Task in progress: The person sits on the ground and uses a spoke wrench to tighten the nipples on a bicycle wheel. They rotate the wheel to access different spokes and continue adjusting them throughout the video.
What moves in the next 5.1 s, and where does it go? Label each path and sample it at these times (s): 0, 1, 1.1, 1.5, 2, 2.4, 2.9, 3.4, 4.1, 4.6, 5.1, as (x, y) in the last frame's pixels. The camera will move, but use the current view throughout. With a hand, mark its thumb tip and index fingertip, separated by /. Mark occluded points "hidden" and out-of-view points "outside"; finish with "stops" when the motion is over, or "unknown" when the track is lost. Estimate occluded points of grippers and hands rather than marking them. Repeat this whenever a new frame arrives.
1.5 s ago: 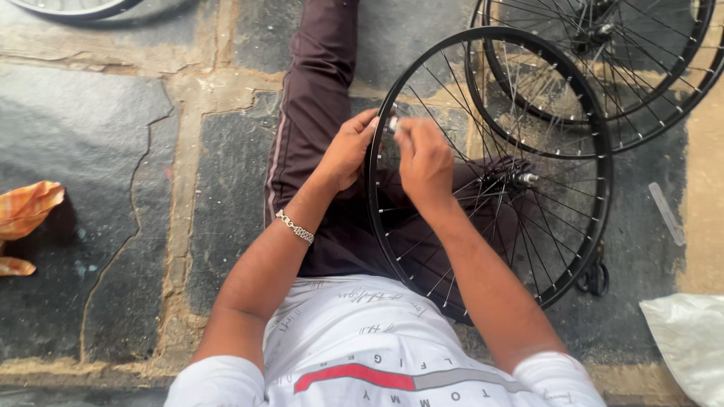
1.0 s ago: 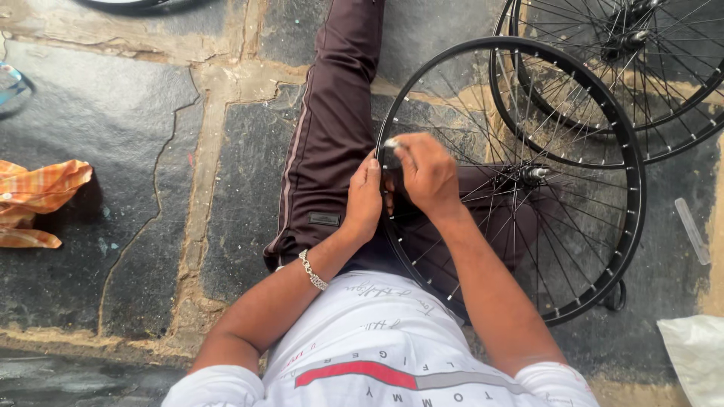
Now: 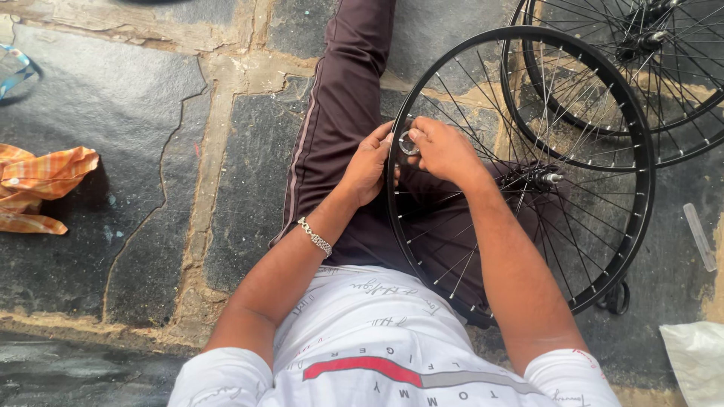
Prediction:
black spoked bicycle wheel: (520, 175) (520, 174) (520, 175) (525, 173) (534, 169) (551, 168) (538, 173) (519, 168) stops
round metal spoke wrench: (408, 142) (410, 141) (413, 140) (414, 147) (427, 144) (432, 141) (437, 129) (430, 121) (403, 143) stops
left hand: (393, 134)/(403, 123) (391, 130)/(404, 122) (392, 132)/(404, 123) (398, 127)/(391, 103) outside outside/(557, 403) (415, 190)/(404, 152) (392, 170)/(383, 139) (396, 174)/(384, 144) (396, 173)/(385, 144) (398, 179)/(385, 137)
right hand: (411, 131)/(412, 142) (401, 153)/(413, 135) (404, 148)/(417, 136) (409, 151)/(419, 141) (422, 147)/(432, 137) (425, 147)/(437, 136) (427, 135)/(442, 127) (432, 129)/(440, 126) (410, 137)/(407, 136) (402, 148)/(403, 137) (403, 151)/(413, 136)

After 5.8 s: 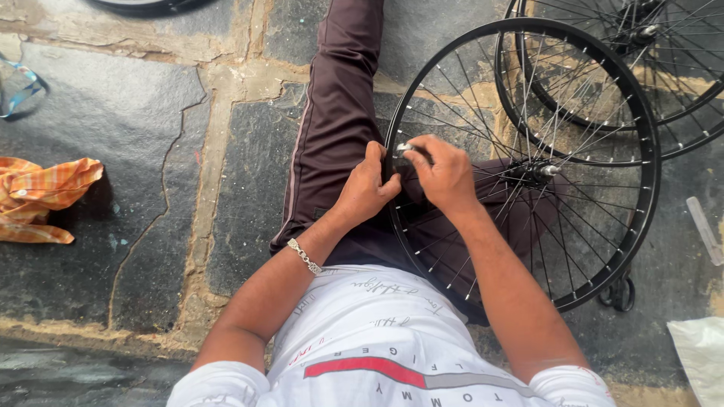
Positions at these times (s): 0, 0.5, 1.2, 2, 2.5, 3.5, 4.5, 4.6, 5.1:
round metal spoke wrench: (408, 149) (403, 161) (408, 154) (424, 137) (402, 144) (402, 152) stops
right hand: (409, 150)/(414, 143) (407, 151)/(408, 156) (402, 162)/(412, 147) (428, 136)/(433, 133) (407, 143)/(409, 137) (405, 140)/(405, 138) (402, 157)/(406, 139) (400, 163)/(405, 139) (399, 164)/(408, 143)

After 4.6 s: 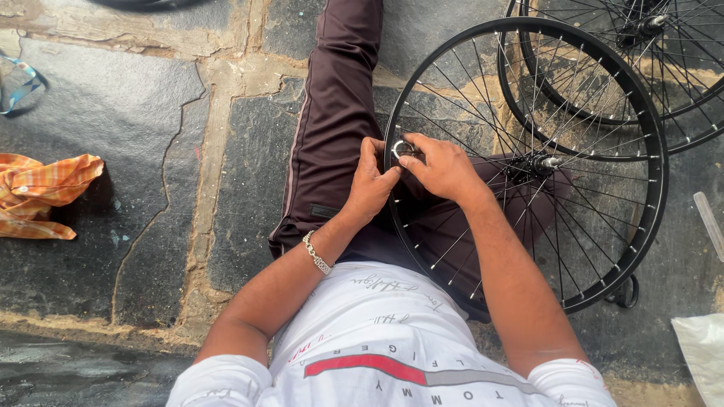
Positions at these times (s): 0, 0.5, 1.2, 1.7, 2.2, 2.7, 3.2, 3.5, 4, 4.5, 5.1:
round metal spoke wrench: (403, 149) (406, 149) (441, 113) (415, 143) (409, 148) (410, 146) (407, 146) (412, 143) (414, 146) (416, 142) (415, 137)
left hand: (400, 167)/(388, 151) (398, 167)/(388, 151) (423, 149)/(413, 121) (403, 168)/(391, 149) (401, 163)/(391, 144) stops
right hand: (403, 160)/(408, 136) (402, 161)/(410, 140) (441, 114)/(448, 109) (417, 144)/(420, 138) (415, 137)/(418, 144) (417, 135)/(418, 138) (415, 134)/(414, 140) (409, 147)/(415, 133) (415, 146)/(420, 140) (416, 146)/(425, 137) (414, 140)/(422, 134)

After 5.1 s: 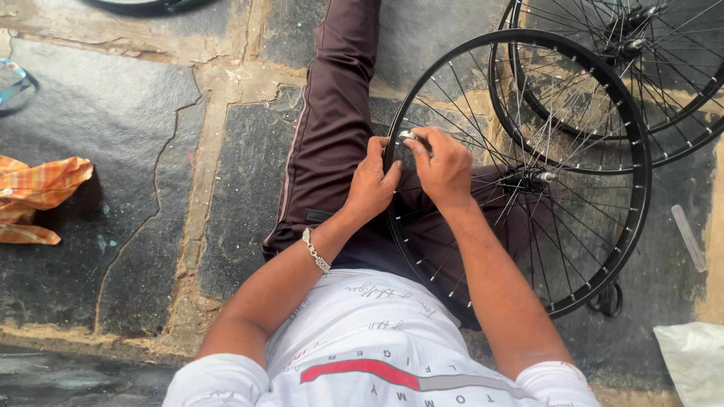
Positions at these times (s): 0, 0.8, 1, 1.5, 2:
round metal spoke wrench: (409, 136) (409, 141) (409, 142) (407, 156) (403, 164)
left hand: (399, 160)/(387, 141) (400, 160)/(390, 141) (399, 160)/(389, 142) (391, 146)/(391, 140) (391, 144)/(389, 140)
right hand: (408, 139)/(416, 133) (407, 149)/(415, 141) (405, 146)/(414, 140) (404, 156)/(407, 147) (400, 162)/(404, 158)

